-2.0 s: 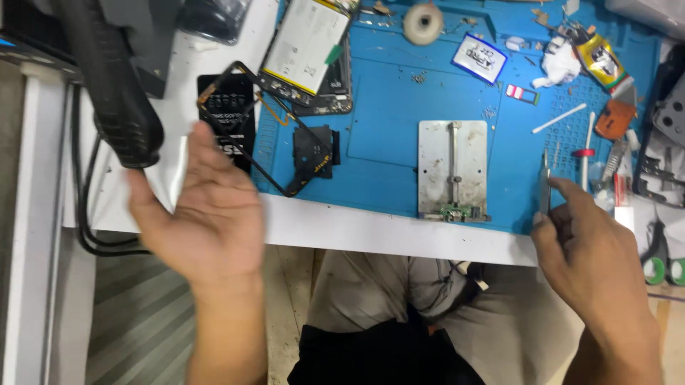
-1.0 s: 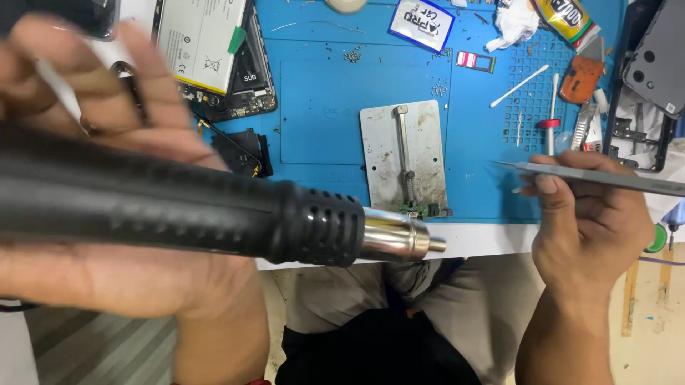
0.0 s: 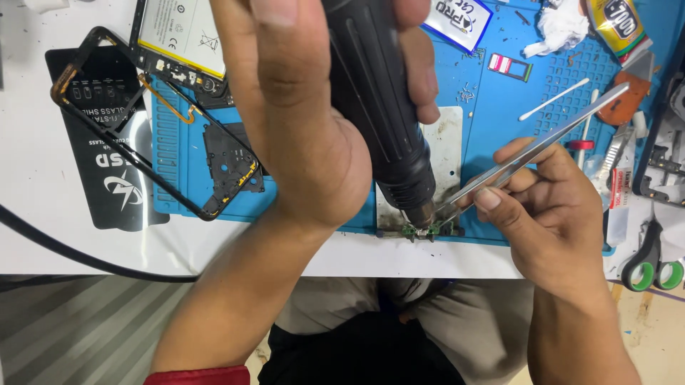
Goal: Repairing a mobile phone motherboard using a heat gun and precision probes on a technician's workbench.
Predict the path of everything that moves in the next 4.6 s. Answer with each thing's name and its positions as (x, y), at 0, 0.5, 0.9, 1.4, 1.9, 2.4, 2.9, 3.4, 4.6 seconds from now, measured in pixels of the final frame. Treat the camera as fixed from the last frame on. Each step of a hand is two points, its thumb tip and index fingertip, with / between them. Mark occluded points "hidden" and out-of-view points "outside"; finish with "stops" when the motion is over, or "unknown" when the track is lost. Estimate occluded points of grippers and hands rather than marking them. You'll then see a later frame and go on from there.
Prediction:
black heat gun: (369, 80) (382, 67) (400, 43) (371, 70) (353, 74) (352, 65) (355, 114) (342, 113) (398, 99)
steel tweezers: (530, 152) (533, 152) (621, 127) (584, 122) (570, 112) (553, 109) stops
steel scalpel with ribbed handle: (611, 153) (611, 153) hidden hidden hidden hidden outside (633, 243) (545, 211)
crumpled white tissue: (560, 28) (560, 28) (560, 28) (554, 12) (520, 13) stops
left hand: (281, 2)/(351, 1) (305, 13)/outside (337, 25)/(428, 21) (297, 65)/outside (275, 70)/outside (271, 58)/outside (222, 74)/(375, 41) (233, 62)/outside (341, 24)/(400, 24)
right hand: (483, 195)/(502, 159) (484, 193)/(500, 158) (599, 148)/(588, 191) (606, 151)/(611, 151) (568, 126)/(590, 156) (603, 232)/(595, 247) outside (647, 241)/(657, 253) (497, 221)/(514, 220)

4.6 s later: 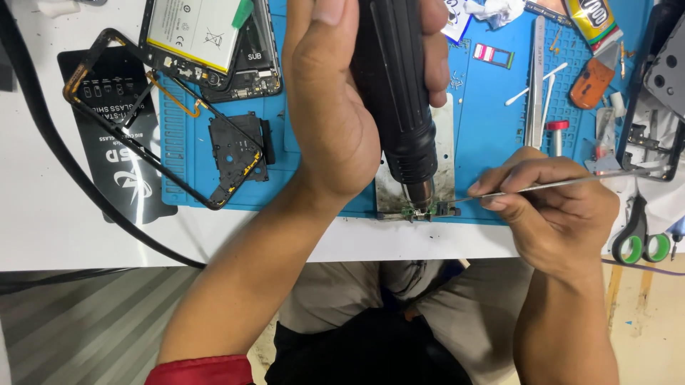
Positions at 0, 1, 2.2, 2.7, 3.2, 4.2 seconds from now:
black heat gun: (394, 66) (415, 61) (413, 61) (423, 54) stops
steel scalpel with ribbed handle: (535, 187) (518, 148) (505, 139) (497, 134) (505, 140) (499, 141)
left hand: outside/(393, 2) outside outside outside outside outside
right hand: (490, 197)/(506, 195) (470, 176)/(484, 167) (463, 170)/(478, 163) (453, 165)/(480, 171) (461, 169)/(495, 178) (462, 169)/(476, 162)

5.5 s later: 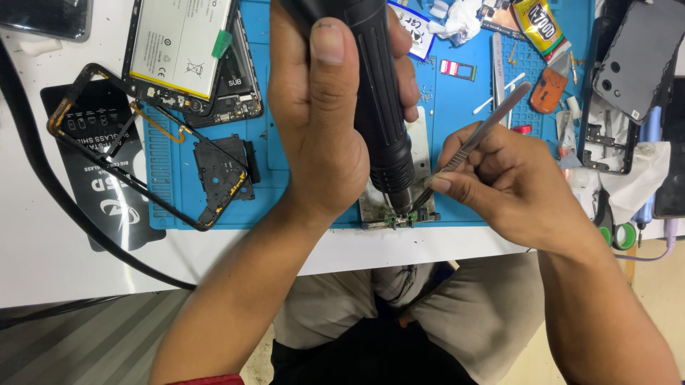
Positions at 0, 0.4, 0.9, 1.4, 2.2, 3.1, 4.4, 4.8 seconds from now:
steel scalpel with ribbed handle: (469, 147) (466, 144) (467, 143) (453, 143) (476, 154) (479, 155) (487, 165) (490, 165)
right hand: (435, 182)/(449, 174) (434, 176)/(451, 171) (434, 177)/(447, 167) (425, 170)/(462, 172) (445, 177)/(459, 164) (441, 180)/(458, 168) (448, 182)/(464, 170) (450, 183)/(466, 171)

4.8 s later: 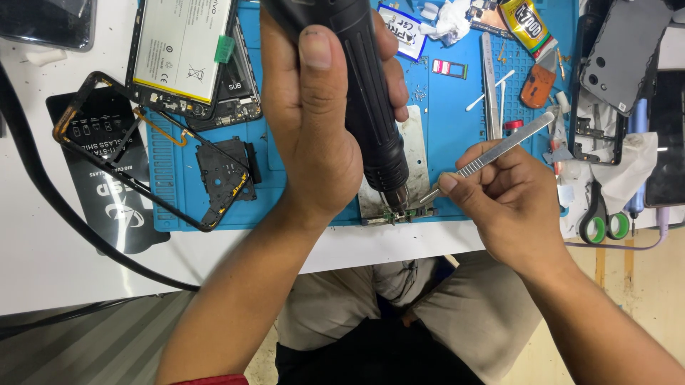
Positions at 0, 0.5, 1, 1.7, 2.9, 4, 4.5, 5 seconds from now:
left hand: (319, 35)/(352, 24) (320, 34)/(353, 24) (322, 39)/(351, 26) (314, 34)/(347, 22) (309, 33)/(339, 19) stops

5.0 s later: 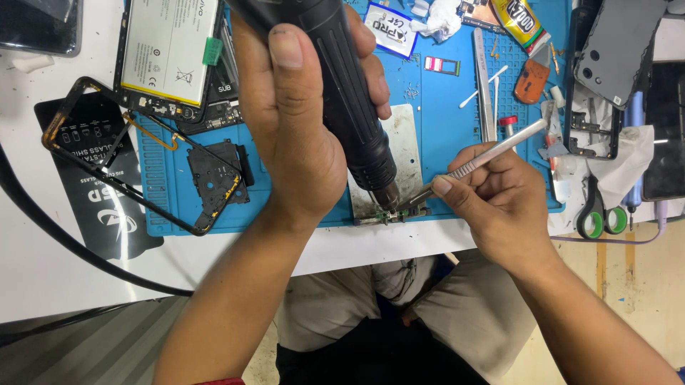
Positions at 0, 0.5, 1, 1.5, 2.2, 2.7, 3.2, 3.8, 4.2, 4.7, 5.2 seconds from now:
steel scalpel with ribbed handle: (474, 165) (466, 165) (466, 165) (474, 167) (477, 172) (482, 197) (467, 266) (474, 256) (477, 251) (473, 221) (469, 259)
right hand: (438, 181)/(453, 174) (432, 182)/(448, 175) (433, 181)/(447, 173) (436, 181)/(454, 173) (439, 188)/(456, 178) (441, 207)/(456, 214) (443, 252)/(444, 251) (445, 240)/(450, 246) (446, 234)/(451, 240) (448, 224)/(454, 228) (444, 242)/(446, 247)

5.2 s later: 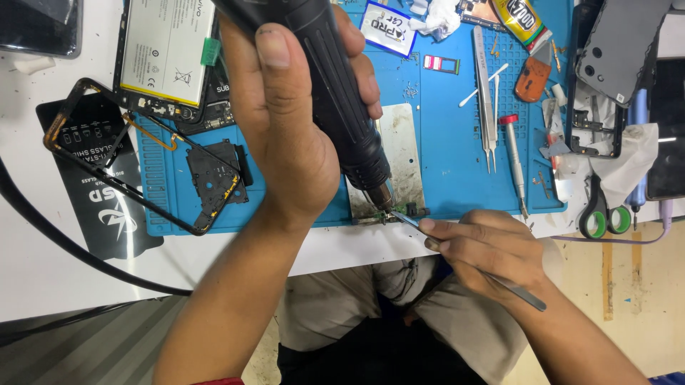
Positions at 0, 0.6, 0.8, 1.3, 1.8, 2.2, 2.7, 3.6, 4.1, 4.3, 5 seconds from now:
steel scalpel with ribbed handle: (468, 260) (482, 250) (483, 245) (488, 227) (492, 235) (486, 241) (473, 258) (482, 252) (479, 258) (479, 258) (490, 239)
right hand: (443, 243)/(445, 248) (442, 232)/(452, 236) (444, 231)/(454, 233) (447, 224)/(455, 231) (454, 226)/(461, 231) (451, 229)/(455, 230) (447, 243)/(446, 247) (449, 235)/(444, 238) (451, 239)/(441, 239) (454, 243)/(443, 239) (449, 229)/(454, 229)

